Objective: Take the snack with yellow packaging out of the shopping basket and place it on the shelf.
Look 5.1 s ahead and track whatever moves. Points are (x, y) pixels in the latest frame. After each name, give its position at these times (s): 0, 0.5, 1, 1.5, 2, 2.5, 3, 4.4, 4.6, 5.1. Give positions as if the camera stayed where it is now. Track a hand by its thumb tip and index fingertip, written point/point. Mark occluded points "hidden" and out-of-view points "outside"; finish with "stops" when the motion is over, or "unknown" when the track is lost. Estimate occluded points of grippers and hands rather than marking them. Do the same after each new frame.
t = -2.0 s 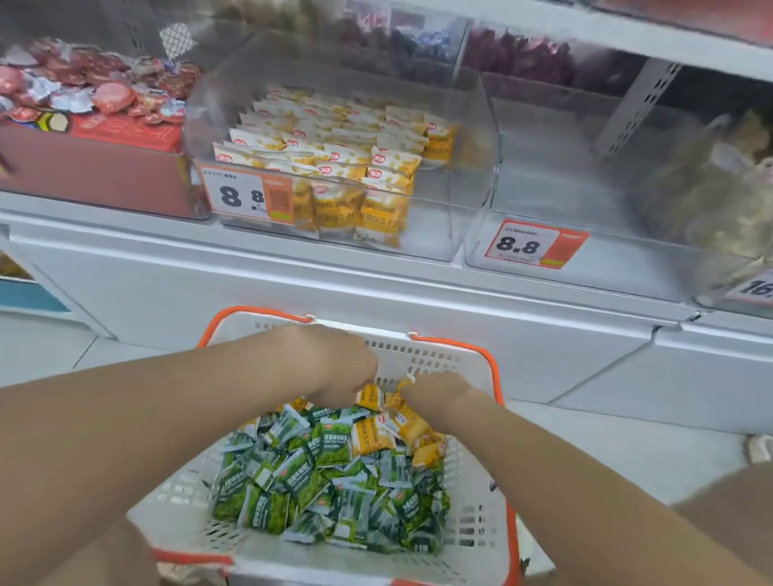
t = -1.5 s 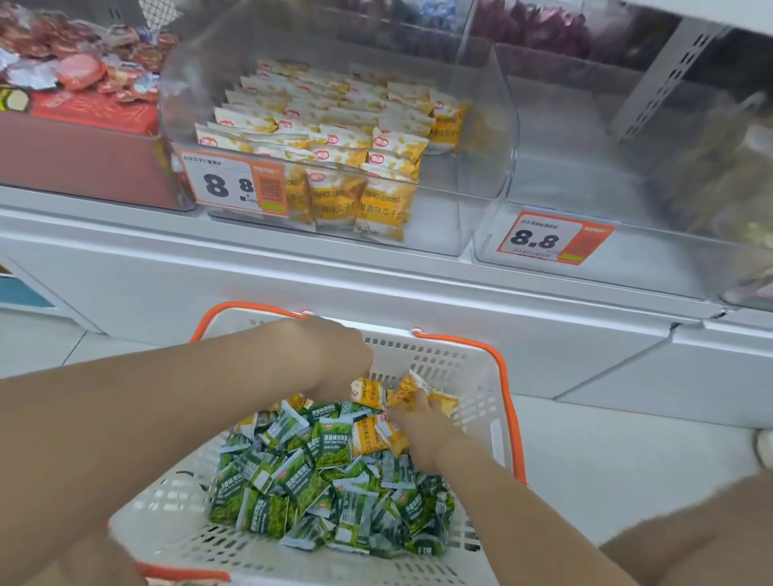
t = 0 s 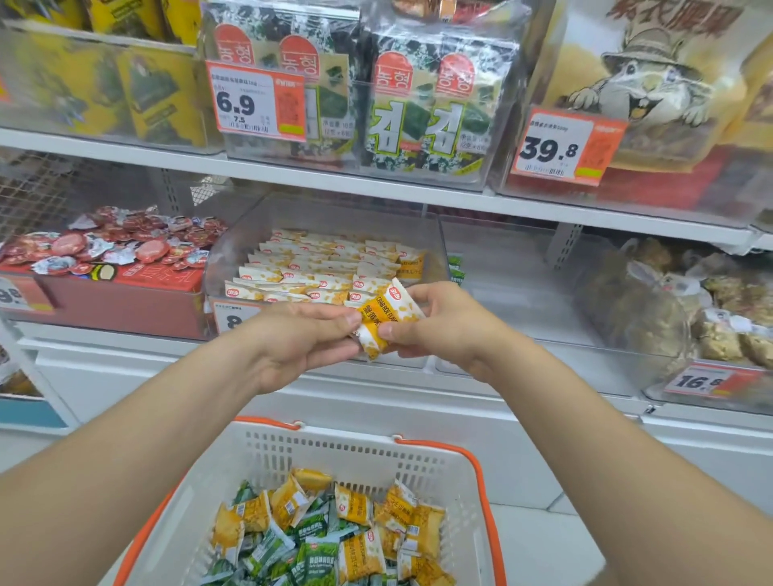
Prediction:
yellow snack packet: (385, 318) (412, 259) (407, 270) (404, 278) (406, 275) (408, 272) stops
yellow snack packet: hidden hidden hidden hidden hidden hidden hidden (393, 482) (393, 417) (387, 347)
left hand: (360, 324)/(361, 320) (369, 296)/(363, 288) (371, 305)/(361, 271) (372, 307)/(363, 285) (373, 307)/(369, 289) (370, 310)/(345, 290) (384, 496)/(371, 488) (365, 444)/(378, 437) (386, 373)/(381, 397) (366, 308)/(372, 326)
right hand: (379, 335)/(381, 313) (415, 268)/(427, 250) (416, 270)/(406, 256) (409, 259)/(406, 242) (416, 248)/(406, 237) (394, 267)/(387, 262) (446, 499)/(452, 510) (398, 459)/(387, 451) (404, 391)/(399, 383) (387, 365)/(395, 340)

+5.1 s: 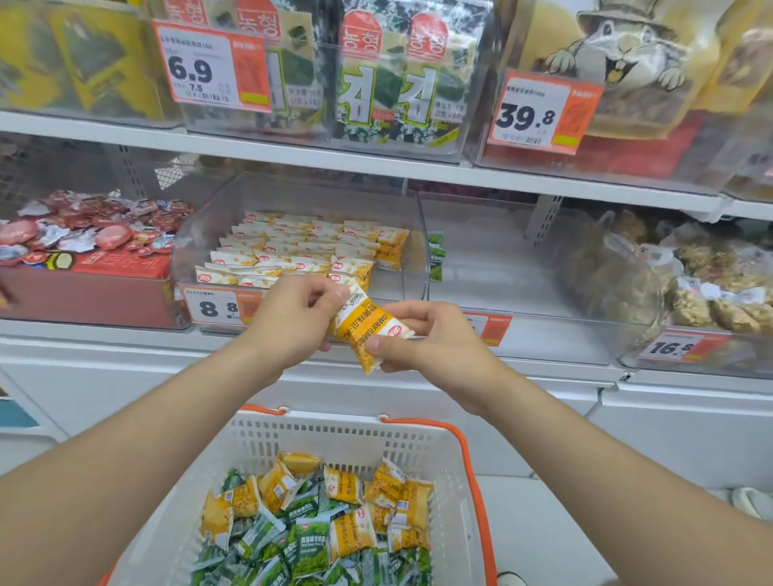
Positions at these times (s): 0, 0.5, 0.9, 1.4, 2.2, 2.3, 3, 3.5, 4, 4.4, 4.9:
yellow snack packet: (367, 326) (368, 288) (382, 240) hidden hidden hidden (387, 252) stops
yellow snack packet: (386, 481) (386, 481) (386, 481) (386, 481) (386, 481) (386, 481) (386, 481) (371, 501) (333, 461) (334, 371) (363, 334)
left hand: (344, 288)/(351, 306) (337, 258)/(342, 276) (342, 280)/(343, 261) (342, 283)/(352, 285) (343, 294)/(344, 278) (342, 308)/(344, 286) (344, 486)/(327, 496) (346, 477)/(330, 486) (325, 423)/(322, 425) (327, 329)/(314, 353) (361, 296)/(351, 303)
right hand: (367, 345)/(375, 319) (357, 310)/(369, 273) (400, 251)/(393, 217) (395, 231)/(382, 226) (386, 255)/(382, 254) (377, 261)/(365, 259) (425, 496)/(418, 503) (387, 479)/(380, 465) (338, 466)/(350, 450) (335, 379)/(332, 362) (341, 341)/(351, 319)

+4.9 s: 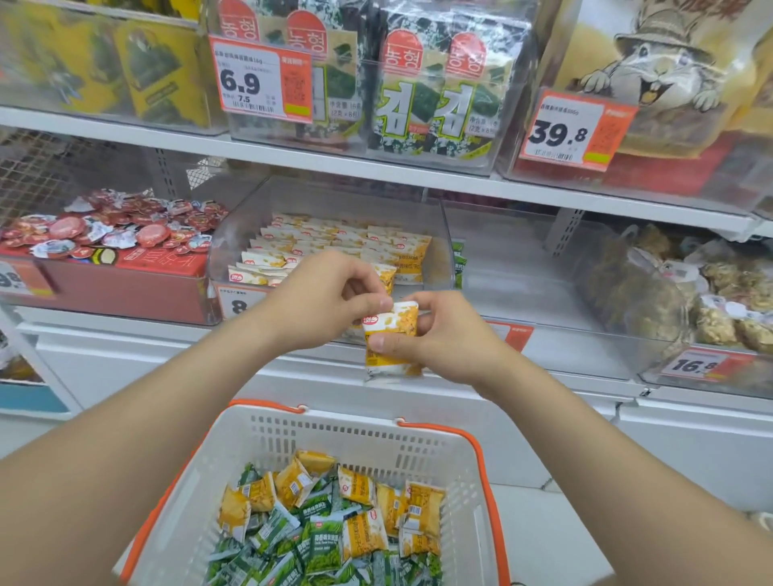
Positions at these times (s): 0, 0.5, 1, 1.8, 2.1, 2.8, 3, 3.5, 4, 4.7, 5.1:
yellow snack packet: (391, 338) (403, 239) (413, 278) (410, 276) (410, 275) (412, 265) stops
yellow snack packet: (422, 507) (422, 507) (422, 507) (422, 507) (422, 507) (422, 507) (422, 507) hidden hidden (391, 326) (397, 313)
left hand: (391, 302)/(381, 308) (373, 308)/(366, 304) (365, 320)/(366, 308) (365, 316)/(375, 296) (363, 317)/(371, 297) (372, 427)/(361, 417) (378, 465)/(364, 454) (382, 462)/(375, 462) (374, 442)/(360, 450) (366, 309)/(370, 328) (373, 278)/(377, 292)
right hand: (371, 345)/(381, 324) (380, 246)/(402, 216) (398, 284)/(405, 248) (415, 253)/(408, 247) (413, 264)/(420, 240) (407, 428)/(410, 427) (431, 469)/(432, 472) (416, 524)/(391, 507) (422, 500)/(416, 497) (399, 343)/(391, 315) (403, 307)/(405, 294)

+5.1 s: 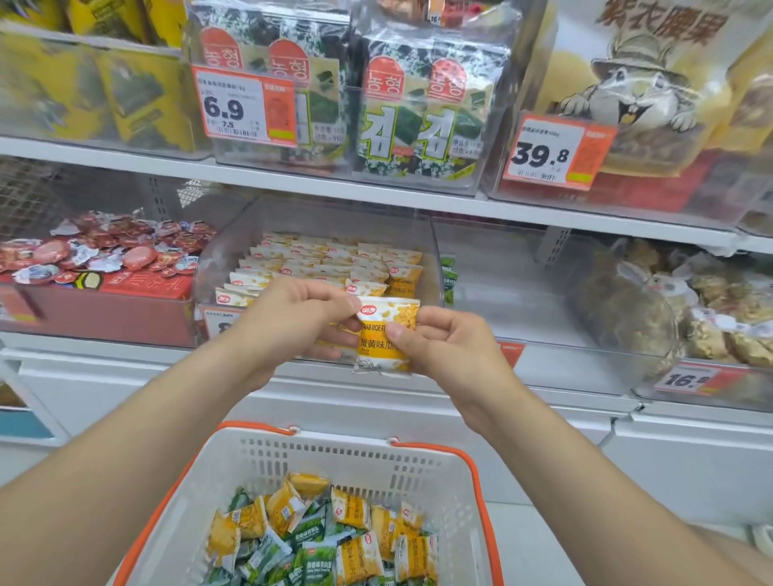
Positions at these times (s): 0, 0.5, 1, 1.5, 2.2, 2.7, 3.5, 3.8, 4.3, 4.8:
yellow snack packet: (385, 333) (414, 274) (400, 303) (397, 298) (402, 290) (402, 290) (402, 290) (402, 290) (402, 290) hidden
yellow snack packet: (415, 557) (415, 557) (415, 557) (415, 557) (415, 557) (415, 557) (379, 473) (369, 390) (384, 330) (398, 294)
left hand: (359, 301)/(363, 315) (349, 320)/(356, 310) (322, 327)/(351, 324) (315, 326)/(347, 321) (361, 466)/(349, 463) (356, 493)/(353, 497) (341, 457)/(342, 435) (358, 426)/(355, 409) (371, 355)/(366, 348) (319, 323)/(354, 310)
right hand: (390, 329)/(393, 316) (412, 283)/(425, 263) (413, 282)/(400, 282) (408, 274)/(398, 261) (396, 446)/(404, 440) (441, 547)/(424, 536) (379, 489)/(389, 481) (362, 408)/(368, 384) (387, 323)/(384, 310) (397, 294)/(410, 280)

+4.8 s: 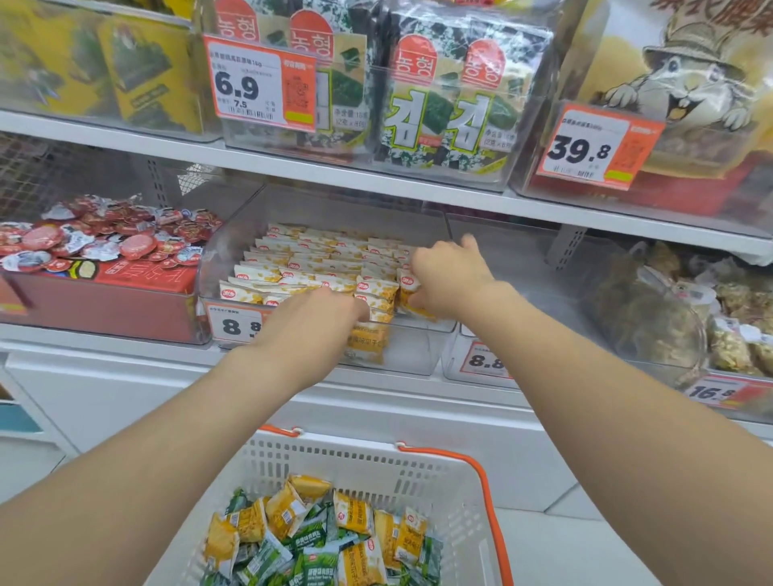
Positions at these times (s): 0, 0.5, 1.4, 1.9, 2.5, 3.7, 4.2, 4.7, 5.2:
yellow snack packet: (353, 512) (353, 512) (353, 512) (353, 512) hidden (391, 343) (421, 280) (408, 306) (405, 311)
left hand: (330, 323)/(368, 310) (353, 310)/(365, 312) (363, 494)/(356, 488) (329, 479)/(323, 492) (327, 465)/(322, 477) (380, 305)/(378, 325) (367, 301)/(378, 289) (332, 317)/(369, 316) (338, 322)/(372, 316)
right hand: (413, 294)/(427, 280) (424, 285)/(413, 265) (422, 495)/(425, 498) (393, 543)/(366, 515) (360, 548)/(351, 516) (382, 372)/(398, 324) (432, 290)/(437, 263) (420, 290)/(405, 281) (428, 278)/(409, 281)

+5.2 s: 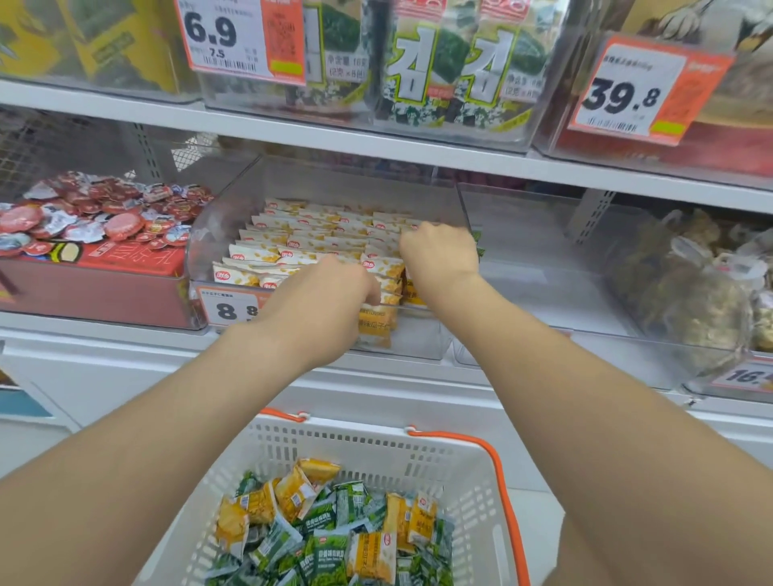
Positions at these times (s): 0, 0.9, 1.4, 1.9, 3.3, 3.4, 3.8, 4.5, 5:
yellow snack packet: (371, 555) (371, 555) (384, 531) (398, 507) (418, 303) (419, 306) (419, 297) stops

